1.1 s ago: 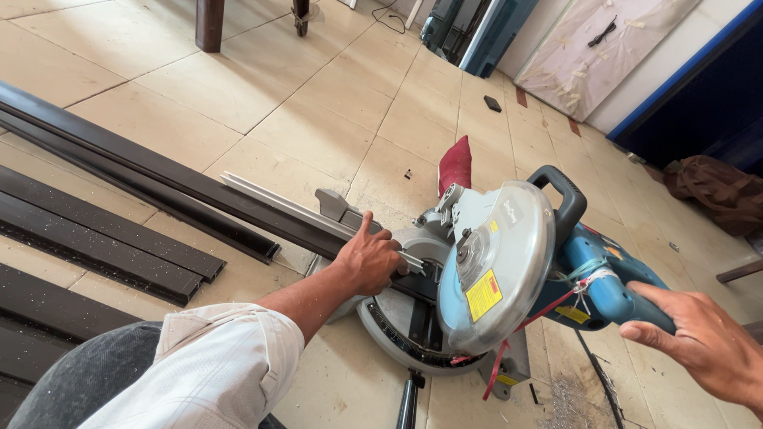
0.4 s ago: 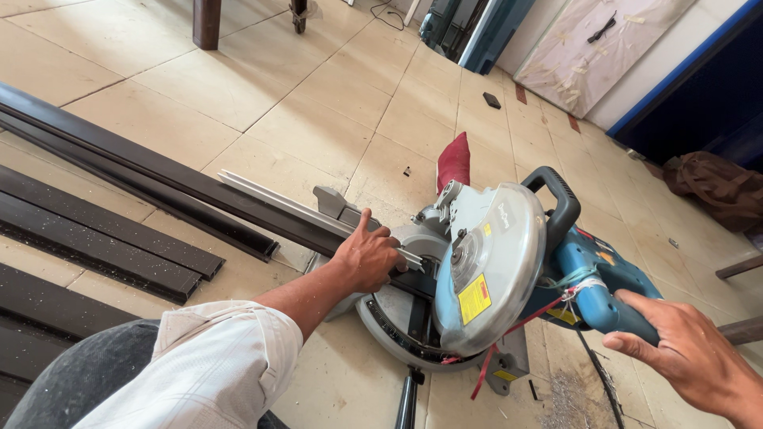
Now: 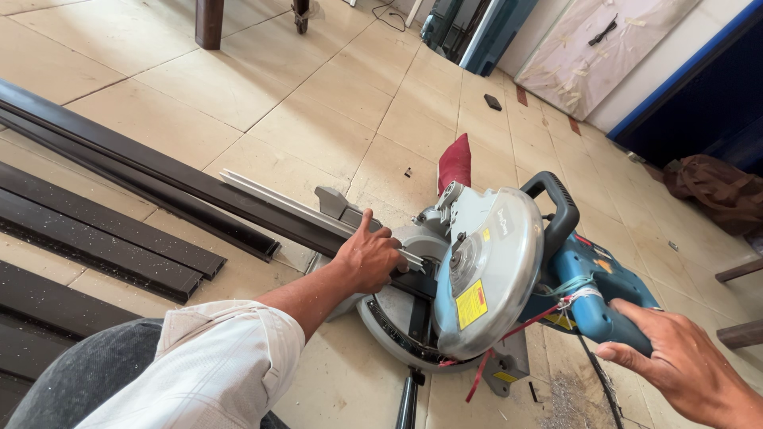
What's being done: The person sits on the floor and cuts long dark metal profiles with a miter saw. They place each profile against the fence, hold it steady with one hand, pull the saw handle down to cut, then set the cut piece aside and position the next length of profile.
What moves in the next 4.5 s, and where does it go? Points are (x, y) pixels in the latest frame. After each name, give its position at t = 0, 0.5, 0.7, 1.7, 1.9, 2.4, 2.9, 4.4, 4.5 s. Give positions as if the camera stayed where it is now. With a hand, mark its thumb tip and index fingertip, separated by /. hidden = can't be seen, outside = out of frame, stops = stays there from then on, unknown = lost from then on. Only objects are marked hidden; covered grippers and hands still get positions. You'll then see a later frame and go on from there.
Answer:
blue and silver miter saw: (495, 274) (492, 276) (492, 275) (530, 220) (536, 214) (530, 209) (530, 200) stops
long dark metal profile: (191, 181) (190, 182) (191, 181) (222, 181) (246, 185) (278, 200) (250, 197) (142, 147) (142, 147)
long dark metal profile: (95, 214) (95, 214) (95, 214) (95, 214) (95, 214) (95, 214) (95, 214) (118, 208) (117, 207)
short silver-white metal profile: (316, 217) (316, 218) (316, 217) (325, 221) (329, 223) (328, 225) (287, 217) stops
left hand: (383, 285)/(400, 271) (382, 284)/(399, 271) (383, 284)/(400, 271) (384, 282)/(402, 270) (386, 282)/(402, 270) (382, 276)/(397, 270) (306, 277)/(337, 262) (202, 280)/(218, 257) (203, 281)/(217, 257)
right hand: (593, 343)/(617, 337) (589, 344)/(611, 335) (592, 345)/(612, 334) (725, 141)/(701, 172) (736, 121)/(713, 160) (720, 113)/(712, 157) (719, 111)/(710, 155) (742, 113)/(714, 135) (751, 127)/(723, 132)

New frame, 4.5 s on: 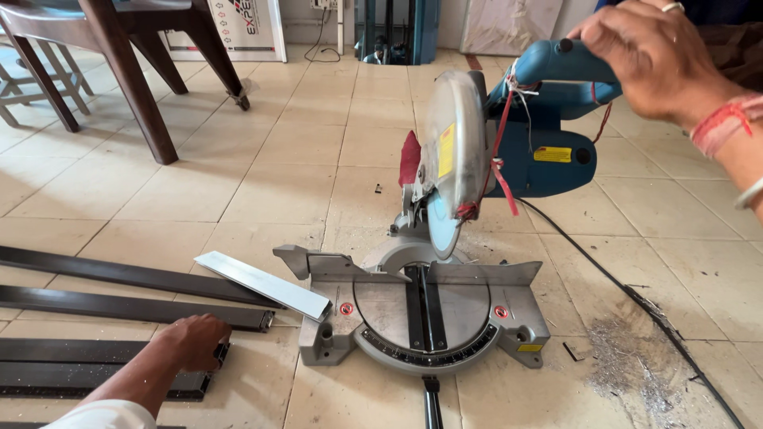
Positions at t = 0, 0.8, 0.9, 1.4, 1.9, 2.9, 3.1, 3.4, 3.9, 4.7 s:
long dark metal profile: (78, 350) (110, 348) (98, 348) (29, 342) (153, 345) (178, 334) (184, 333) (224, 316) (264, 299) (261, 285)
short silver-white metal profile: (263, 284) (263, 284) (263, 284) (263, 284) (260, 278) (285, 278) (305, 280) (315, 279) stops
left hand: (215, 368)/(223, 341) (277, 350)/(276, 324) (282, 350)/(280, 323) (314, 374)/(318, 337) (320, 316)/(325, 292) (320, 281)/(339, 267) (343, 287)/(375, 267) (366, 283)/(393, 270) (371, 295)/(378, 275) (348, 308)/(360, 293)
right hand: (587, 33)/(582, 41) (669, 57)/(668, 17) (755, 142)/(716, 141) (366, 374)/(362, 364) (390, 374)/(390, 355) (422, 350)/(411, 359) (427, 350)/(416, 362) (460, 340)/(450, 351) (494, 334)/(486, 341) (457, 322)/(458, 304)

